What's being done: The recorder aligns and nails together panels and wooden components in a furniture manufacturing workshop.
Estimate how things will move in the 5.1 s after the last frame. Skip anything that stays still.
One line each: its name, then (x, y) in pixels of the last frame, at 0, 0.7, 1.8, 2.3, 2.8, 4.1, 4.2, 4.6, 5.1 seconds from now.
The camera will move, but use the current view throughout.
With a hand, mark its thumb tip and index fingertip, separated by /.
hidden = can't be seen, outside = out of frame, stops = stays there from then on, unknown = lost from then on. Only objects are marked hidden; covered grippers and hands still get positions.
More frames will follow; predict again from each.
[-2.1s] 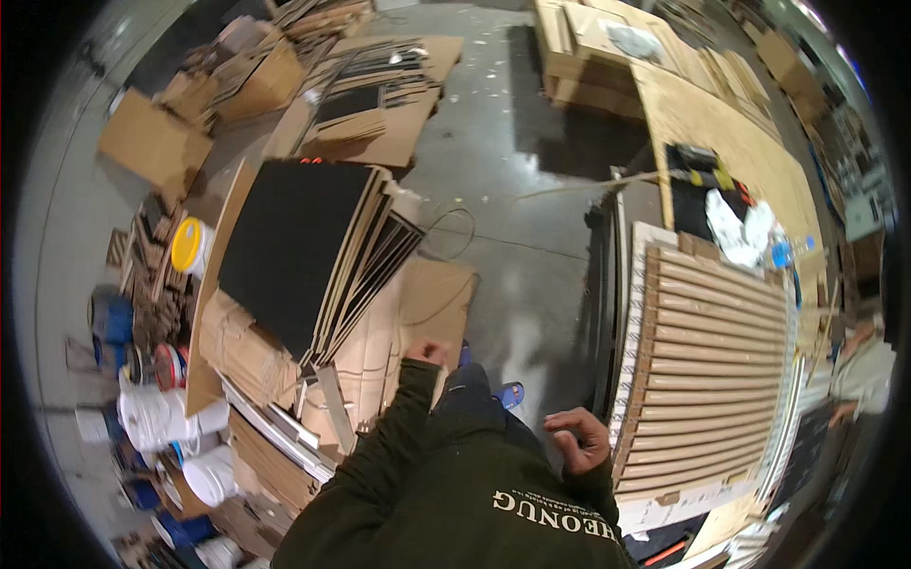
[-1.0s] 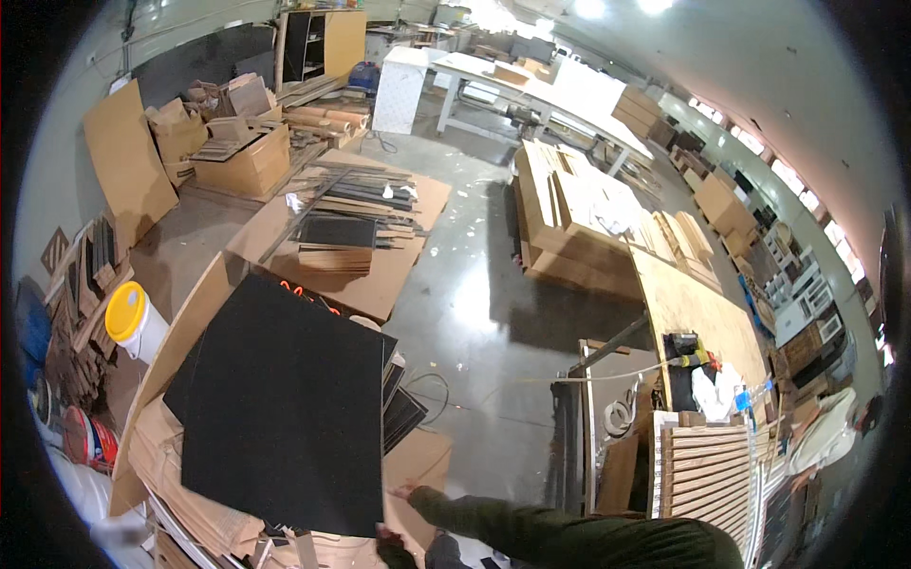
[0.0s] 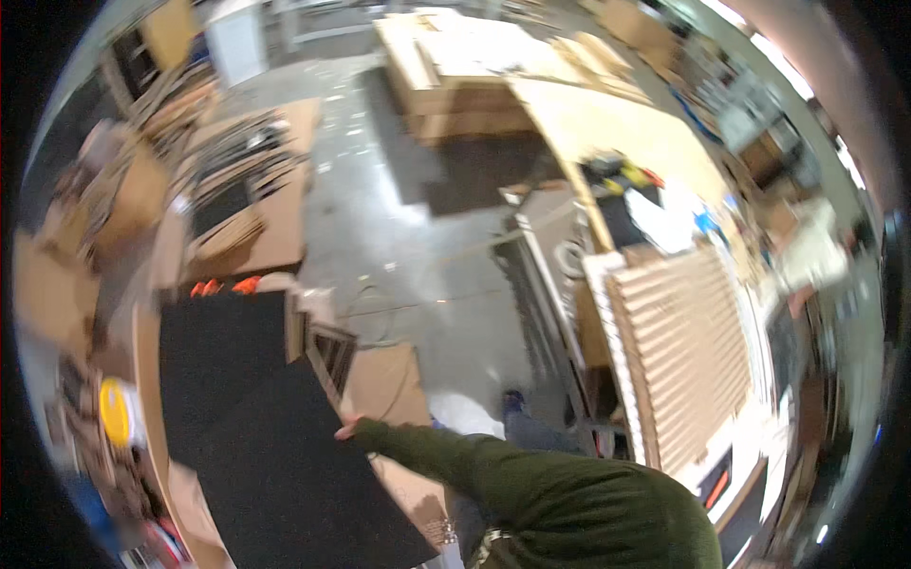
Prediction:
large black panel: (299, 477) (452, 224) (697, 332) (688, 313) (683, 312) (671, 324) (670, 327) (657, 340) (638, 342)
left hand: outside/(305, 553) (333, 337)/(304, 304) (615, 286)/(603, 271) (622, 275)/(605, 259) (624, 275)/(604, 258) (608, 279)/(602, 250) (606, 278)/(599, 249) (601, 273)/(598, 246) (579, 271)/(589, 251)
right hand: (334, 441)/(334, 436) (687, 365)/(622, 373) (668, 510)/(663, 513) (678, 491)/(674, 496) (681, 475)/(677, 480) (663, 462)/(671, 462) (663, 459)/(671, 459) (648, 456)/(659, 456) (648, 446)/(646, 446)

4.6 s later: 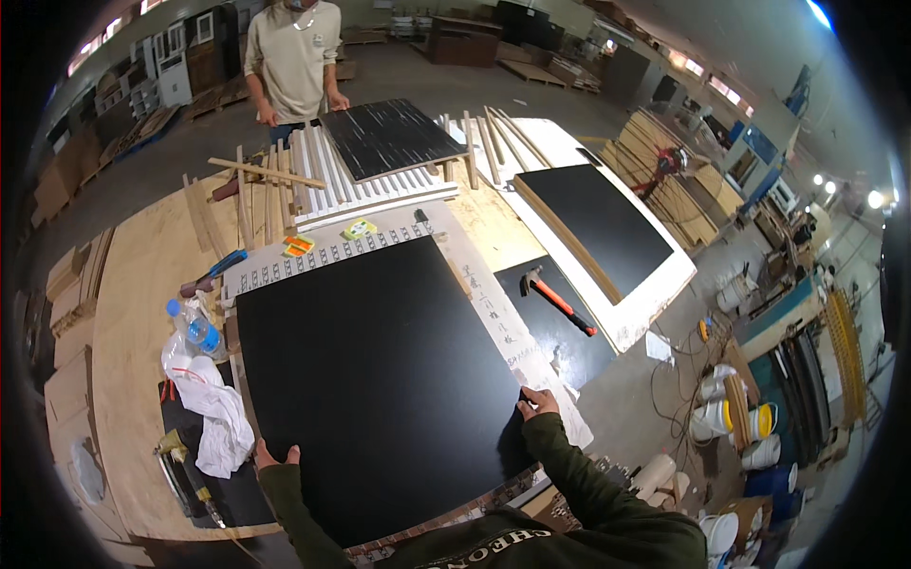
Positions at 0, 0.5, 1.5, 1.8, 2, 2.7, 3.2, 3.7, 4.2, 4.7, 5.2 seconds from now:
large black panel: (382, 384) (372, 386) (362, 381) (366, 383) (372, 378) (350, 382) (350, 382) (359, 374) (364, 382) (365, 381) (358, 386)
orange-handled claw hammer: (557, 300) (557, 300) (557, 300) (557, 300) (557, 300) (539, 306) (446, 360) (425, 429) (429, 389) (414, 341) (381, 382)
left hand: (292, 452)/(258, 439) (287, 459)/(262, 435) (351, 449)/(310, 428) (424, 446)/(392, 425) (460, 429)/(433, 406) (462, 424)/(436, 403) (472, 363)/(447, 353) (450, 425)/(430, 419) (448, 387)/(433, 383) (434, 345)/(419, 345) (402, 372)/(388, 367)
right hand: (520, 405)/(523, 390) (507, 405)/(506, 402) (529, 461)/(525, 432) (525, 450)/(518, 436) (524, 450)/(517, 436) (552, 337)/(558, 326) (502, 422)/(490, 404) (450, 353)/(448, 342) (459, 354)/(457, 342) stops

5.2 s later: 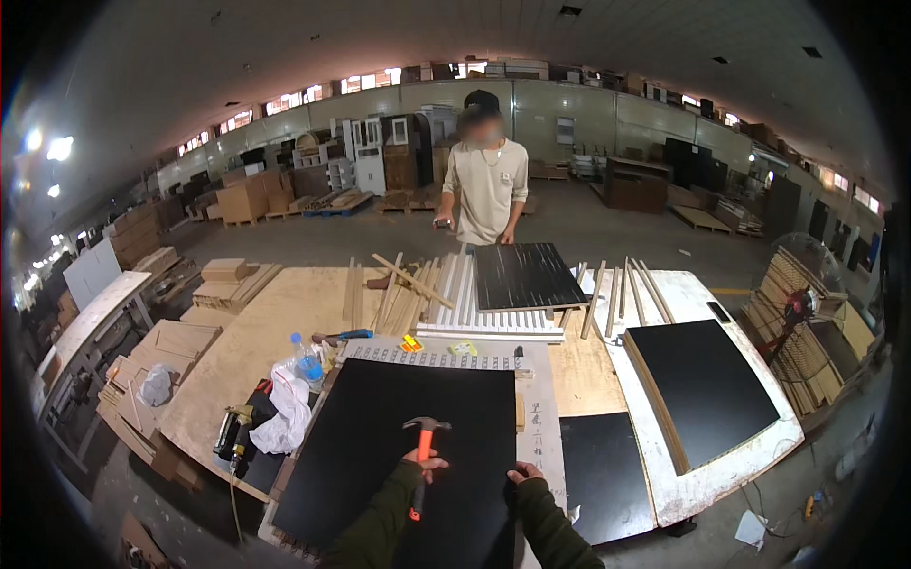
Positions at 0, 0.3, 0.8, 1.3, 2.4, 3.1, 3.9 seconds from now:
large black panel: (406, 458) (412, 452) (422, 453) (421, 445) (424, 440) (416, 438) (438, 445)
orange-handled claw hammer: (423, 462) (407, 470) (416, 475) (383, 425) (341, 415) (331, 420) (368, 401)
left hand: (440, 461)/(434, 454) (422, 467)/(420, 464) (427, 467)/(431, 471) (392, 429)/(390, 422) (345, 418)/(342, 409) (341, 421)/(338, 410) (357, 416)/(354, 410)
right hand: (509, 473)/(515, 465) (523, 472)/(527, 465) (524, 453)/(536, 453) (518, 451)/(529, 455) (516, 454)/(530, 457) (514, 452)/(527, 455) (533, 453)/(541, 455)

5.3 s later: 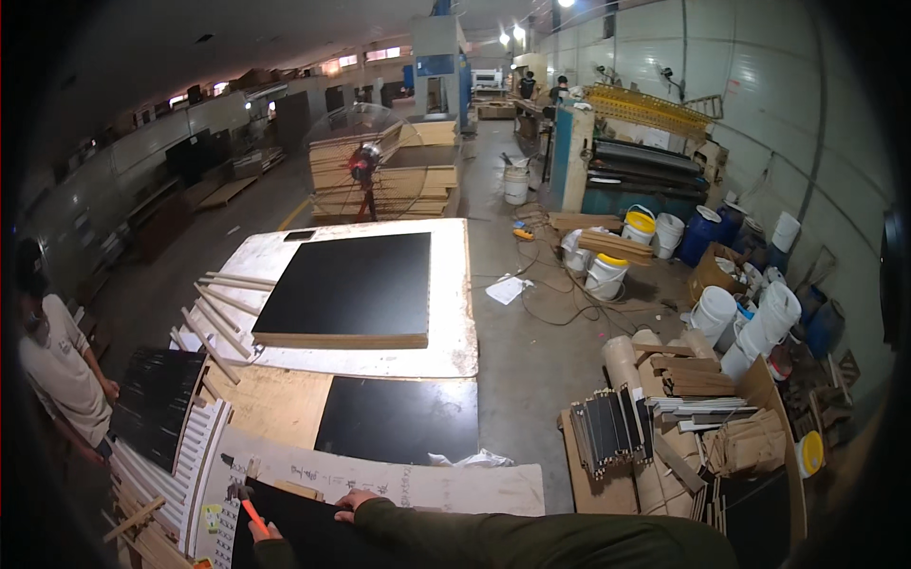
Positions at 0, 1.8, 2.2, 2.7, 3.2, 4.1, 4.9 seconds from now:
large black panel: (299, 529) (304, 518) outside outside outside outside outside
orange-handled claw hammer: (256, 518) hidden outside outside (499, 563) hidden hidden
left hand: (272, 527)/(259, 521) (379, 550)/(360, 547) outside outside (517, 557)/(494, 561) outside outside
right hand: (337, 520)/(339, 508) (412, 502)/(401, 493) (486, 544)/(479, 533) (515, 533)/(492, 526) (509, 536)/(486, 531) (495, 542)/(483, 534) (495, 533)/(482, 522)

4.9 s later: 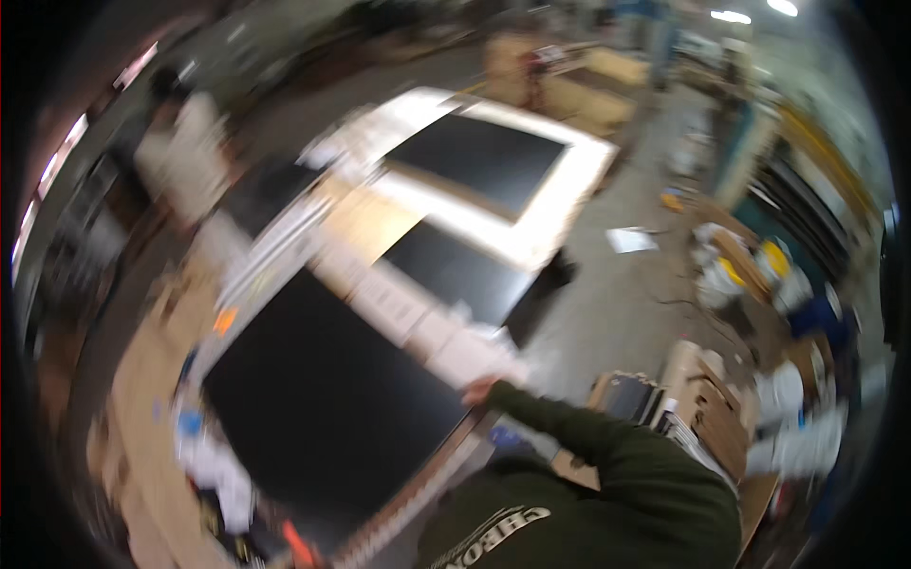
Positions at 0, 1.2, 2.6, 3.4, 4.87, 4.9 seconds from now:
large black panel: (320, 405) (332, 386) (378, 386) (395, 393) stops
orange-handled claw hammer: (299, 545) (354, 405) (387, 292) (459, 333) (449, 330) (447, 324)
left hand: (312, 515)/(294, 497) (363, 415)/(353, 404) (381, 300)/(375, 293) (450, 338)/(451, 332) (432, 341)/(441, 331) (430, 338)/(439, 326)
right hand: (460, 408)/(459, 395) (450, 384)/(447, 373) (424, 388)/(425, 379) (449, 402)/(456, 400) (462, 410)/(454, 399) (462, 409)/(451, 398)

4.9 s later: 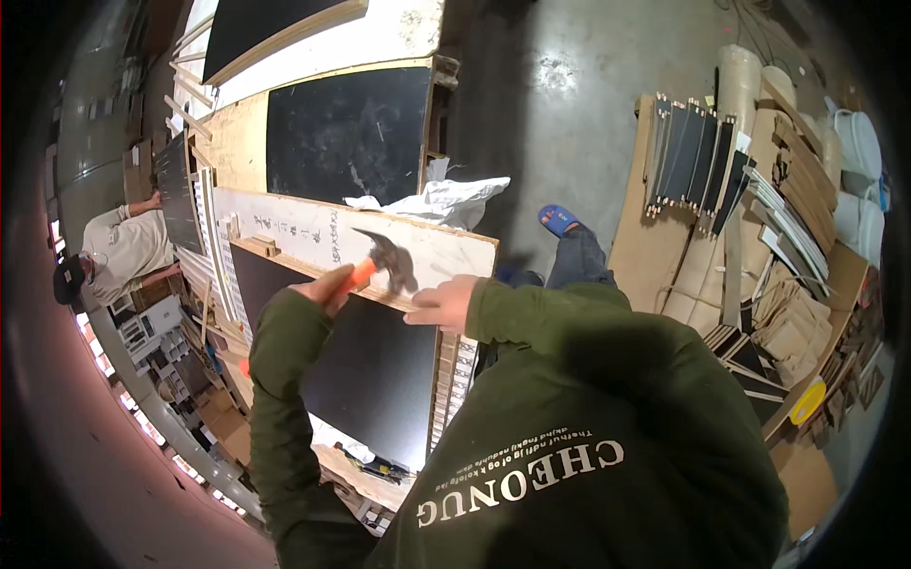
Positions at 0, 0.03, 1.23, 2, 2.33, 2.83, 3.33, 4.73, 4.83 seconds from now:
large black panel: (356, 356) (358, 356) (331, 373) (339, 377) (347, 385) (349, 387) (357, 405) stops
orange-handled claw hammer: (353, 279) (346, 273) (385, 408) (369, 414) stops
left hand: (348, 300)/(353, 273) (344, 298)/(346, 270) (392, 410)/(388, 409) (407, 434)/(395, 442) (409, 434)/(394, 442) (409, 434)/(394, 441) (431, 456)/(417, 467) (481, 443)/(466, 446) (483, 443)/(468, 445)
right hand: (447, 320)/(431, 312) (446, 320)/(428, 312) (459, 319)/(424, 330) (450, 326)/(420, 338) (450, 334)/(418, 344) (445, 342)/(414, 352) (440, 358)/(412, 365) (431, 391)/(413, 404) (433, 393)/(414, 404)

